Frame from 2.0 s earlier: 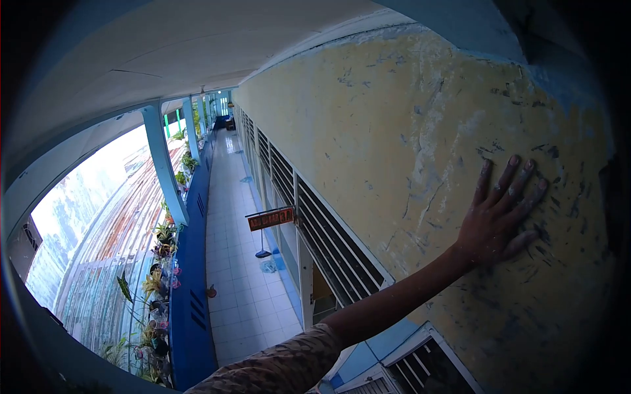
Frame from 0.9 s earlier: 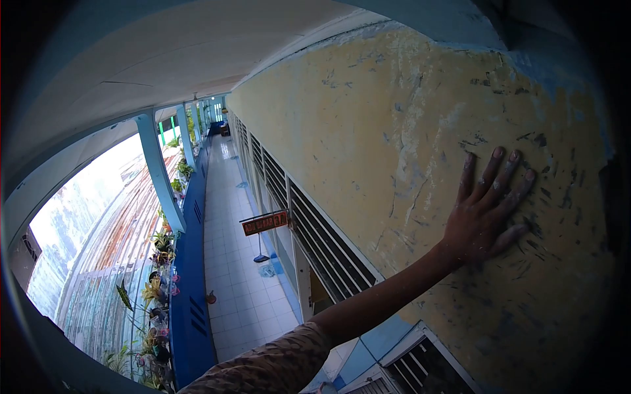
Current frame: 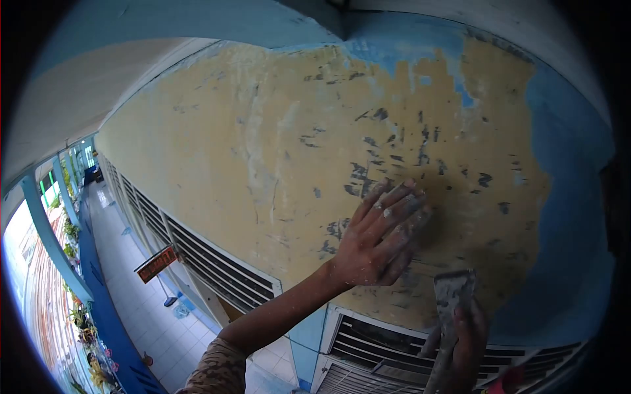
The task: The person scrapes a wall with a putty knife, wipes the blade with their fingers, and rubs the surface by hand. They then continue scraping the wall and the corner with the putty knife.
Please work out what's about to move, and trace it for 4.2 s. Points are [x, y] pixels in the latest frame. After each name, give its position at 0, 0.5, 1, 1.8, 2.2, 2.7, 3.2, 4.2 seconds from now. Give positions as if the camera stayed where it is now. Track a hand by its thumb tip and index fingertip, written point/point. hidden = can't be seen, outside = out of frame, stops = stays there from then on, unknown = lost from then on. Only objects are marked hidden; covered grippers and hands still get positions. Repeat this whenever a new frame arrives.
putty knife with white handle: [449, 330] [469, 203] [476, 206] [479, 189] [482, 151] [477, 159] [464, 109] [461, 118]
left hand: [415, 242]/[428, 205] [439, 157]/[461, 129] [432, 154]/[453, 125] [429, 132]/[445, 104] [423, 90]/[441, 68] [418, 93]/[435, 70] [414, 65]/[427, 43] [409, 60]/[420, 44]
right hand: [464, 304]/[447, 298] [471, 135]/[451, 149] [473, 131]/[456, 145] [470, 107]/[454, 118] [463, 67]/[450, 81] [457, 70]/[446, 79] [446, 40]/[439, 53] [445, 46]/[433, 55]

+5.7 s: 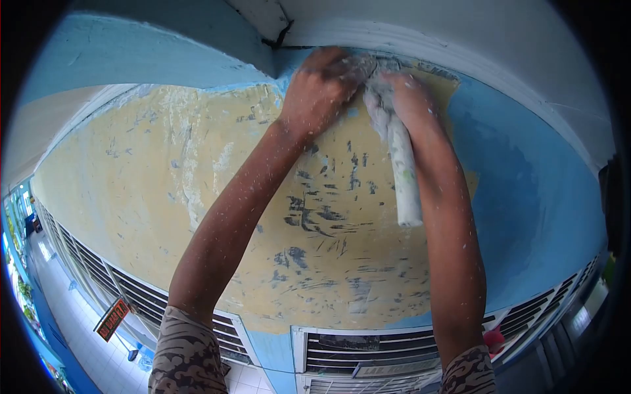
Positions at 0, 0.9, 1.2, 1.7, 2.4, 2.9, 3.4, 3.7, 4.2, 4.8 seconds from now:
putty knife with white handle: [397, 138] [367, 162] [358, 171] [347, 152] [321, 179] [308, 179] [315, 190] [324, 191] [331, 157] [314, 121]
left hand: [347, 89]/[359, 74] [320, 118]/[331, 92] [315, 123]/[325, 98] [307, 117]/[314, 85] [302, 184]/[334, 198] [286, 187]/[313, 199] [302, 197]/[325, 204] [315, 195]/[335, 204] [324, 171]/[343, 185] [302, 136]/[324, 146]
right hand: [385, 74]/[375, 83] [348, 93]/[337, 104] [338, 93]/[331, 107] [332, 90]/[321, 101] [314, 107]/[307, 118] [302, 103]/[299, 112] [304, 108]/[302, 120] [309, 111]/[305, 121] [310, 93]/[310, 105] [294, 65]/[296, 75]

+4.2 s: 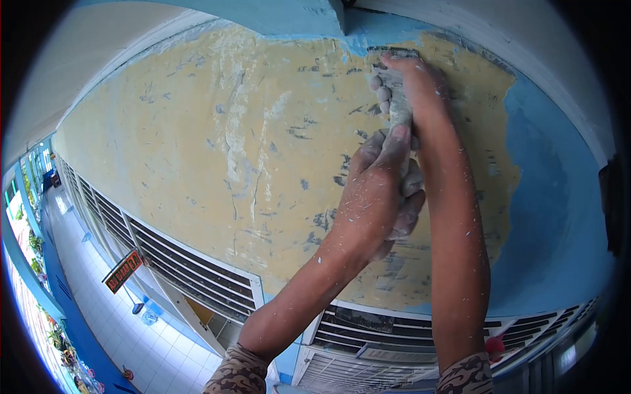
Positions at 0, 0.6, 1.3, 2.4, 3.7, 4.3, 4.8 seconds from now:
putty knife with white handle: [400, 118] [385, 81] [381, 115] [355, 129] [352, 109] [354, 113] [326, 227]
left hand: [401, 128]/[414, 146] [382, 89]/[400, 104] [377, 122]/[398, 137] [349, 140]/[366, 154] [342, 117]/[365, 133] [342, 119]/[362, 138] [317, 250]/[336, 255]
right hand: [381, 55]/[379, 66] [366, 26]/[365, 36] [364, 50]/[361, 60] [345, 63]/[342, 74] [341, 49]/[337, 59] [343, 52]/[341, 58] [364, 198]/[363, 196]

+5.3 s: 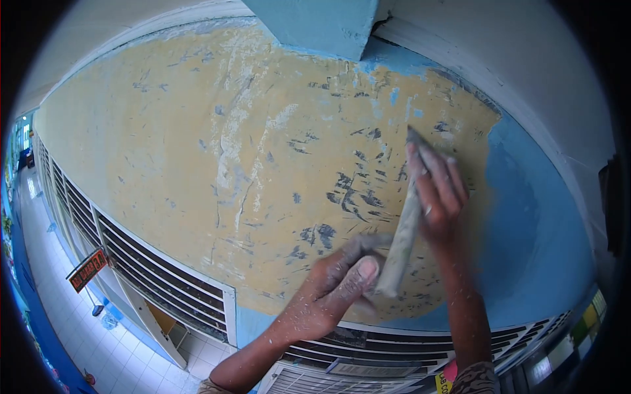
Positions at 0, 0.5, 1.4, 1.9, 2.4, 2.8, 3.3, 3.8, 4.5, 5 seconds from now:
putty knife with white handle: [408, 217] [405, 183] [403, 157] [399, 205] [417, 143] [390, 132] [394, 120] [387, 147] [385, 138] [369, 143]
left hand: [377, 254]/[383, 242] [344, 151]/[333, 108] [336, 151]/[331, 112] [331, 152]/[327, 114] unknown
right hand: [413, 170]/[407, 148] [407, 138]/[399, 117] [400, 112]/[390, 92] [410, 148]/[404, 131] [417, 106]/[411, 86] [400, 88]/[390, 69] [396, 83]/[389, 63] [384, 90]/[378, 72] [382, 87]/[376, 70] [380, 90]/[376, 77]

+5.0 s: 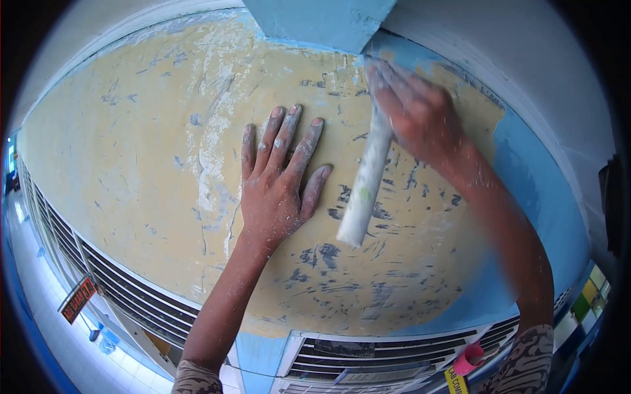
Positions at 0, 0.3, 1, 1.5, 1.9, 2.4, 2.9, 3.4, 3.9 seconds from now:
putty knife with white handle: [376, 150] [378, 139] [374, 167] [371, 175] [359, 160] [364, 150] [354, 166] [360, 149] [367, 134]
right hand: [385, 87]/[381, 72] [389, 74]/[380, 58] [377, 103]/[370, 80] [380, 103]/[372, 81] [377, 108]/[373, 83] [372, 101]/[370, 74] [376, 113]/[372, 81] [441, 177]/[441, 146] [448, 302]/[452, 287]

